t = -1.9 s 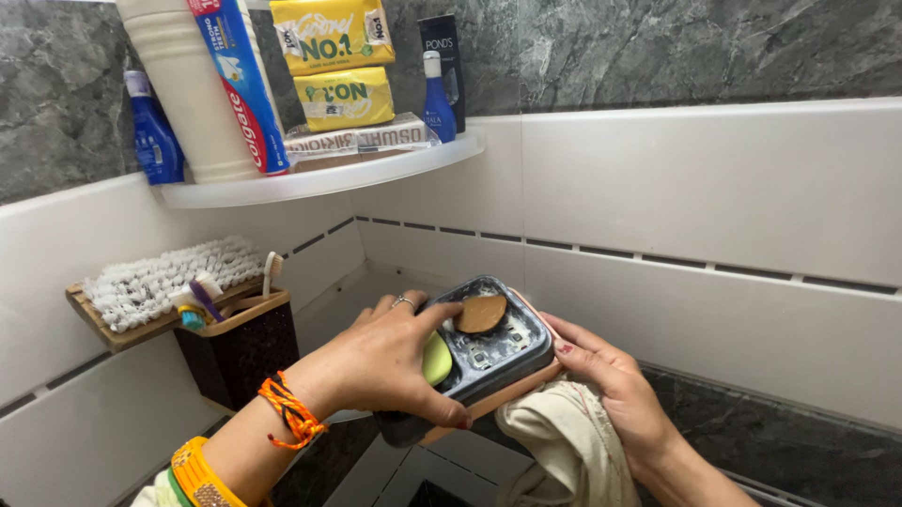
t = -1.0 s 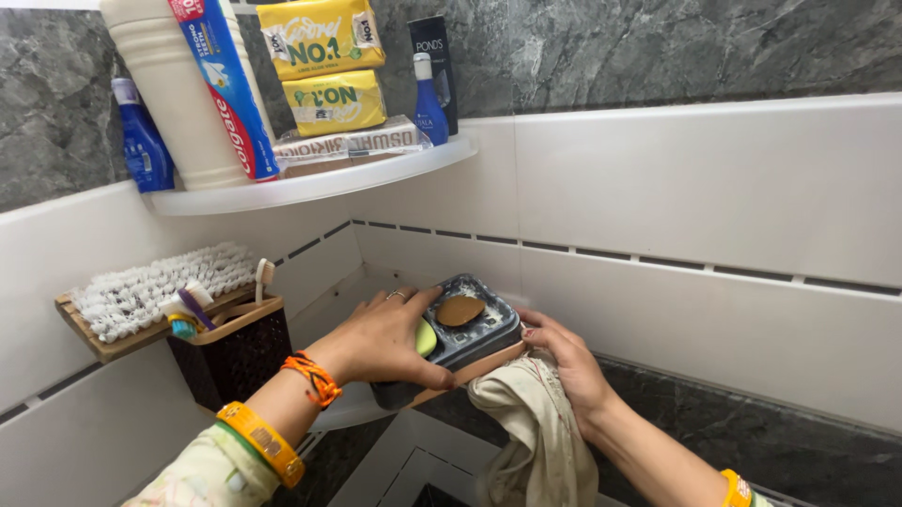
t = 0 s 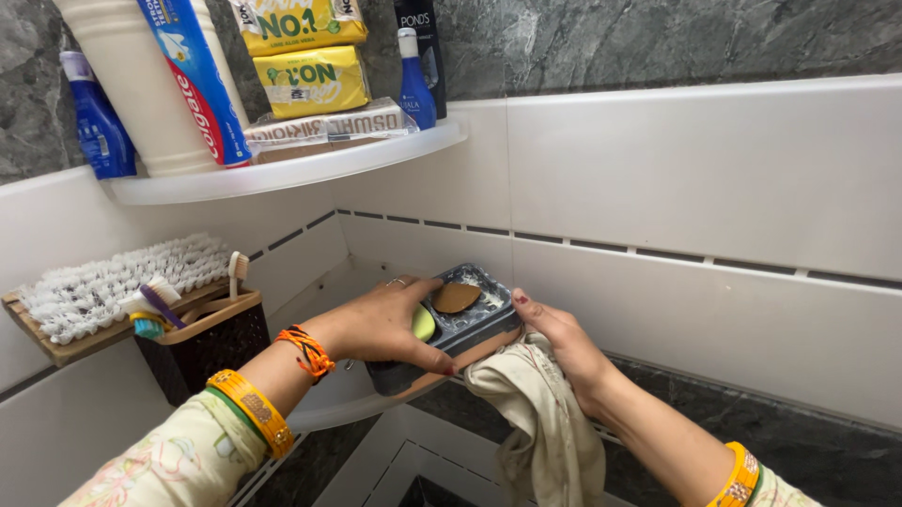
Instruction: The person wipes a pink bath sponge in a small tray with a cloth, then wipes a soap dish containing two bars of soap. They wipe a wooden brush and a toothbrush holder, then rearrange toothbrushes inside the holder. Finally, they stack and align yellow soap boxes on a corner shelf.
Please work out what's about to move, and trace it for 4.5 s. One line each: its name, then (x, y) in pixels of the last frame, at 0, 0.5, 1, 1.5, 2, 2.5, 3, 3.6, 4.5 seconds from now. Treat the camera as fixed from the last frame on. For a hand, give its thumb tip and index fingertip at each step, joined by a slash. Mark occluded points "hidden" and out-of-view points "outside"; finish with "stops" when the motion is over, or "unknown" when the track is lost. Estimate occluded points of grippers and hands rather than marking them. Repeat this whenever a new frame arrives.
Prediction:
grey soap dish with two soaps: (448, 324) (441, 327) (528, 336) (609, 389) (562, 371) (582, 388) (407, 376) (330, 343) (322, 330)
beige cloth: (543, 415) (539, 414) (628, 433) (722, 475) (674, 486) (690, 480) (597, 371) (480, 347) (446, 353)
left hand: (446, 371)/(438, 283) (418, 302)/(381, 282) (449, 291)/(467, 324) (520, 338)/(542, 360) (489, 354)/(518, 360) (509, 369)/(539, 373) (350, 367)/(375, 371) (285, 355)/(310, 355) (276, 338)/(309, 334)
right hand: (522, 293)/(490, 314) (519, 310)/(499, 312) (626, 315)/(583, 301) (699, 351)/(636, 337) (646, 353)/(594, 370) (633, 378)/(593, 387) (563, 226)/(547, 237) (379, 285)/(372, 267) (360, 298)/(358, 273)

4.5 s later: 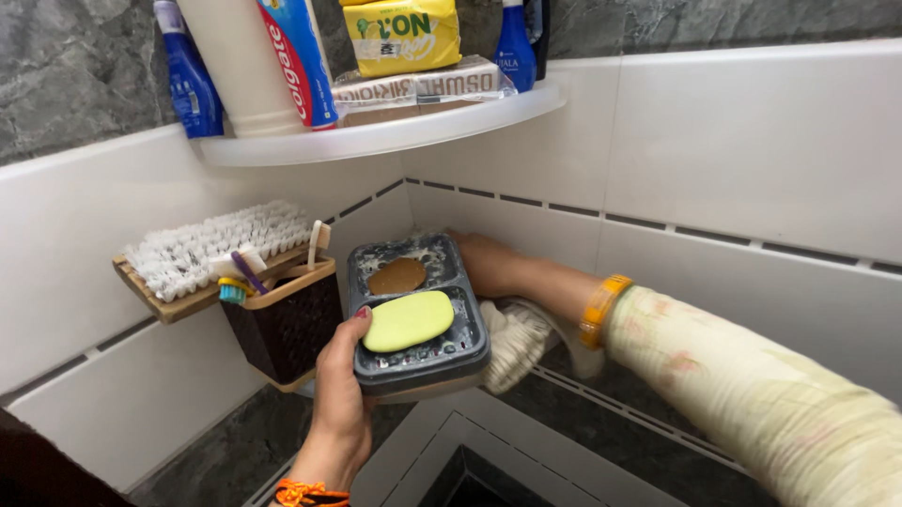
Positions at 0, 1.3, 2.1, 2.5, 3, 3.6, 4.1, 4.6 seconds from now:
grey soap dish with two soaps: (414, 313) (490, 281) (480, 295) stops
beige cloth: (519, 338) (718, 398) (524, 450) (393, 431) (406, 433) (393, 406) (499, 415) outside
wooden scrub brush with white bristles: (211, 253) (211, 253) (211, 253) (211, 253) (191, 267) (129, 261) (354, 283) (767, 378)
left hand: (357, 312)/(387, 309) (495, 288)/(437, 296) (275, 362)/(157, 338) (307, 354)/(175, 314) (217, 317)/(72, 254) (103, 321)/outside (356, 426)/(170, 337) (816, 470)/(761, 397)
right hand: (433, 274)/(431, 247) (700, 327)/(644, 299) (471, 358)/(455, 319) (346, 393)/(370, 331) (374, 383)/(368, 333) (394, 351)/(392, 294) (540, 386)/(547, 298) (817, 485)/(831, 417)

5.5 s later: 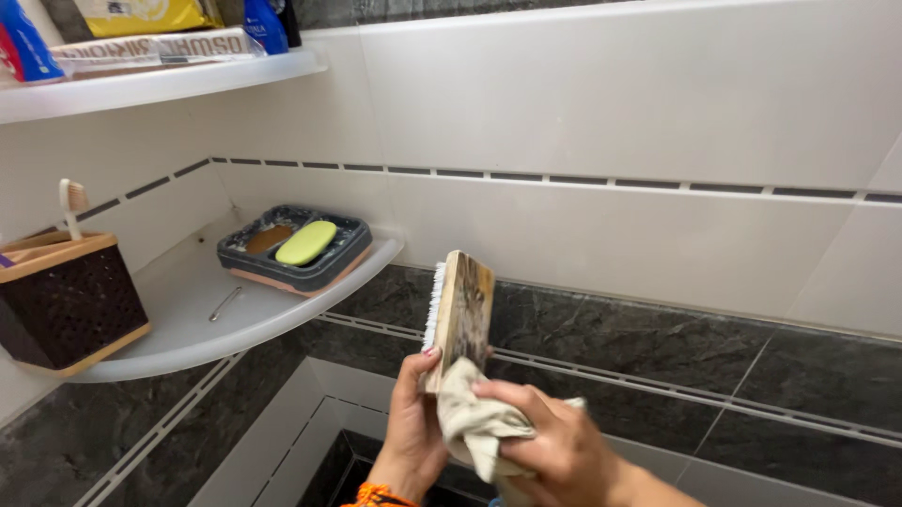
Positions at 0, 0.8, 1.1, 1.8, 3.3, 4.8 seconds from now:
beige cloth: (486, 420) (501, 327) (511, 359) (461, 429) (462, 292) (148, 357)
wooden scrub brush with white bristles: (459, 317) (452, 358) (433, 361) (404, 309) (327, 224) (275, 218)
left hand: (431, 349)/(476, 339) (416, 372)/(468, 358) (380, 383)/(443, 358) (377, 331)/(417, 306) (325, 174)/(286, 205) (32, 299)/outside
right hand: (501, 445)/(490, 427) (511, 338)/(503, 280) (515, 324)/(493, 271) (482, 443)/(480, 433) (474, 307)/(465, 261) (143, 344)/(149, 332)

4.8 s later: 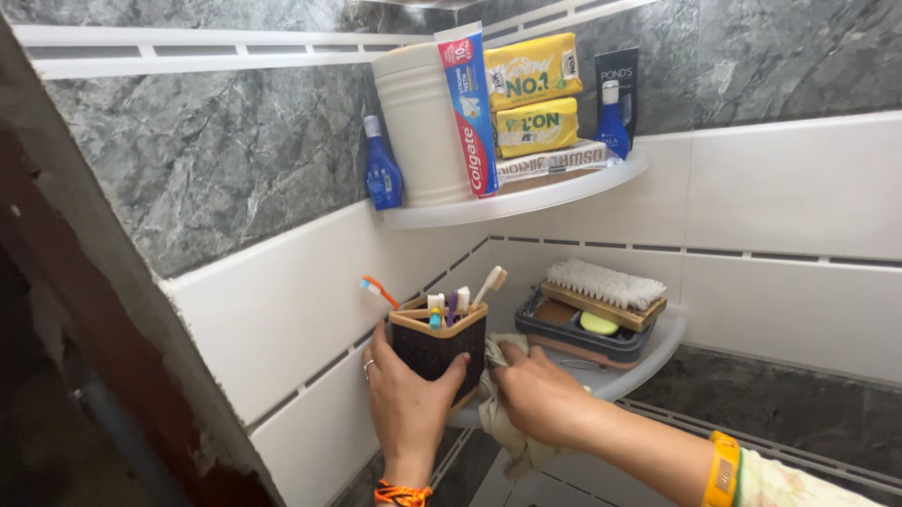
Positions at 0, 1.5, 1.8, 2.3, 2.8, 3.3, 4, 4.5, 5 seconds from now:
beige cloth: (507, 408) (486, 412) (471, 434) (497, 464) (489, 461) (487, 430) (447, 420) (484, 376) (478, 361)
dark brown toothbrush holder with toothbrushes: (440, 352) (351, 378) (321, 389) (311, 407) (301, 411) (274, 453) (317, 436) (388, 375) (368, 378)
left hand: (465, 352)/(376, 318) (372, 378)/(268, 341) (346, 397)/(228, 362) (335, 420)/(214, 389) (321, 422)/(202, 389) (291, 465)/(153, 438) (338, 450)/(210, 414) (407, 389)/(299, 350) (380, 385)/(285, 353)
right hand: (509, 397)/(501, 386) (452, 319)/(451, 294) (429, 393)/(410, 363) (420, 414)/(399, 372) (422, 383)/(401, 354) (412, 476)/(400, 459) (442, 341)/(445, 288) (467, 291)/(481, 276) (485, 276)/(490, 277)

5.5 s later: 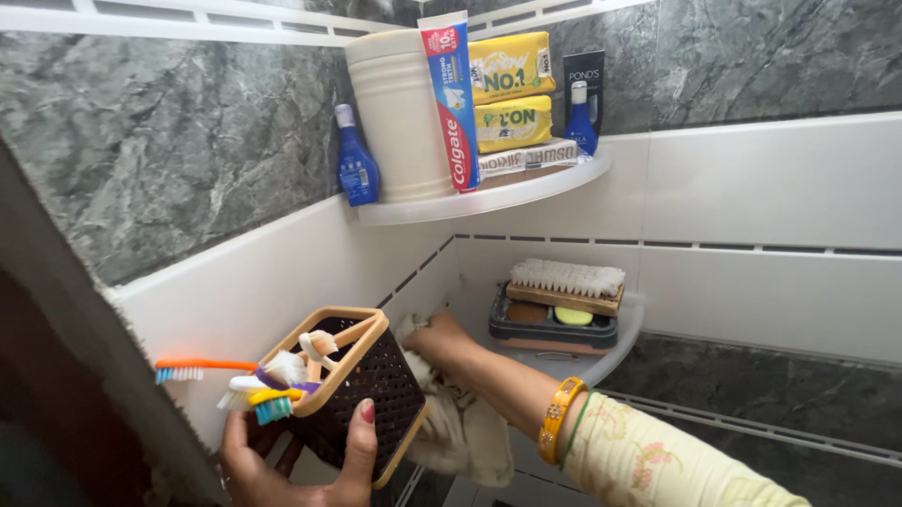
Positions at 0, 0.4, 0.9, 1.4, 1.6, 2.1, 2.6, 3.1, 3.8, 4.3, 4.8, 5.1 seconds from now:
grey soap dish with two soaps: (554, 324) (554, 324) (554, 324) (554, 324) (554, 324) (554, 324) (537, 319) (502, 326) (481, 320) (460, 355) (458, 358) (465, 346)
beige cloth: (458, 415) (455, 469) (461, 426) (729, 433) (745, 441) (829, 459) (847, 411) (819, 386) (788, 394) (768, 391) (729, 402) (727, 389)
wooden scrub brush with white bristles: (567, 284) (567, 284) (567, 284) (567, 284) (567, 284) (567, 284) (585, 282) (527, 294) (510, 295) (466, 325) (458, 317) (463, 314)
dark brown toothbrush holder with toothbrushes: (352, 399) (294, 449) (333, 452) (437, 389) (543, 359) (754, 341) (776, 302) (747, 297) (716, 305) (689, 307) (658, 307) (658, 281)
left hand: (365, 409)/(242, 394) (295, 455)/(141, 443) (354, 456)/(219, 434) (445, 397)/(349, 364) (543, 373)/(463, 331) (743, 347)/(695, 293) (654, 320)/(575, 277) (563, 342)/(467, 291) (576, 315)/(480, 292) (522, 365)/(409, 311) (494, 337)/(436, 326) (510, 327)/(452, 300)
right hand: (407, 344)/(413, 339) (407, 413)/(392, 409) (485, 451)/(442, 402) (678, 361)/(667, 332) (694, 347)/(676, 350) (747, 379)/(726, 305) (774, 325)/(760, 263) (745, 319)/(726, 257) (714, 326)/(696, 256) (687, 331)/(667, 261) (654, 326)/(645, 267) (651, 305)/(648, 247)

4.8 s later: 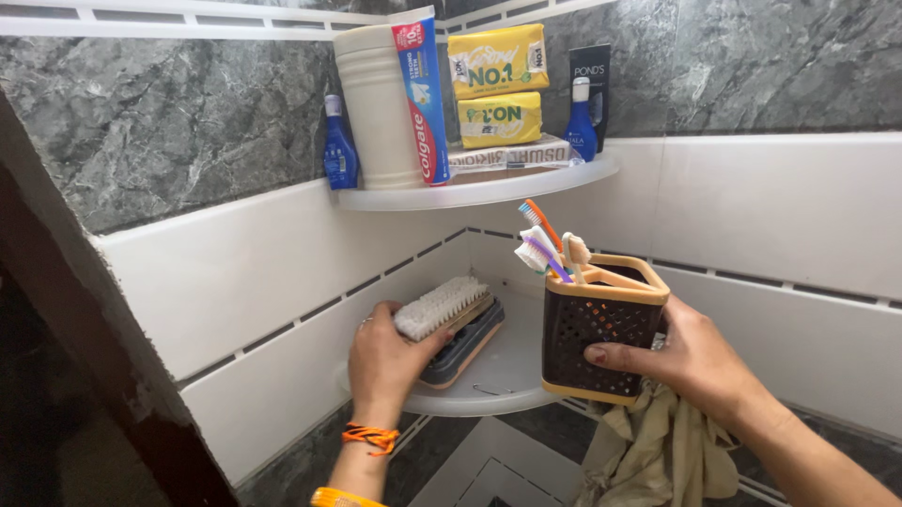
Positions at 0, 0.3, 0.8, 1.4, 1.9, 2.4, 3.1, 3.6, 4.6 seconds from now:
grey soap dish with two soaps: (458, 349) (464, 338) (422, 359) stops
beige cloth: (660, 451) (663, 436) (620, 408) (648, 400) (643, 388) (456, 363) (507, 343) (500, 364) (512, 362)
dark brown toothbrush holder with toothbrushes: (599, 331) (607, 303) (554, 300) (570, 293) stops
left hand: (447, 332)/(399, 312) (457, 325)/(400, 289) (548, 338)/(519, 293) (567, 329)/(538, 290) (660, 407)/(576, 315) (428, 333)/(392, 310) (484, 352)/(476, 328) (496, 334)/(477, 310) (565, 263)/(561, 241)
right hand: (588, 351)/(612, 287) (594, 328)/(621, 266) (558, 327)/(570, 270) (604, 338)/(615, 296) (612, 361)/(604, 348) (496, 458)/(499, 374) (486, 396)/(515, 339) (509, 348)/(522, 323) (585, 279)/(579, 242)

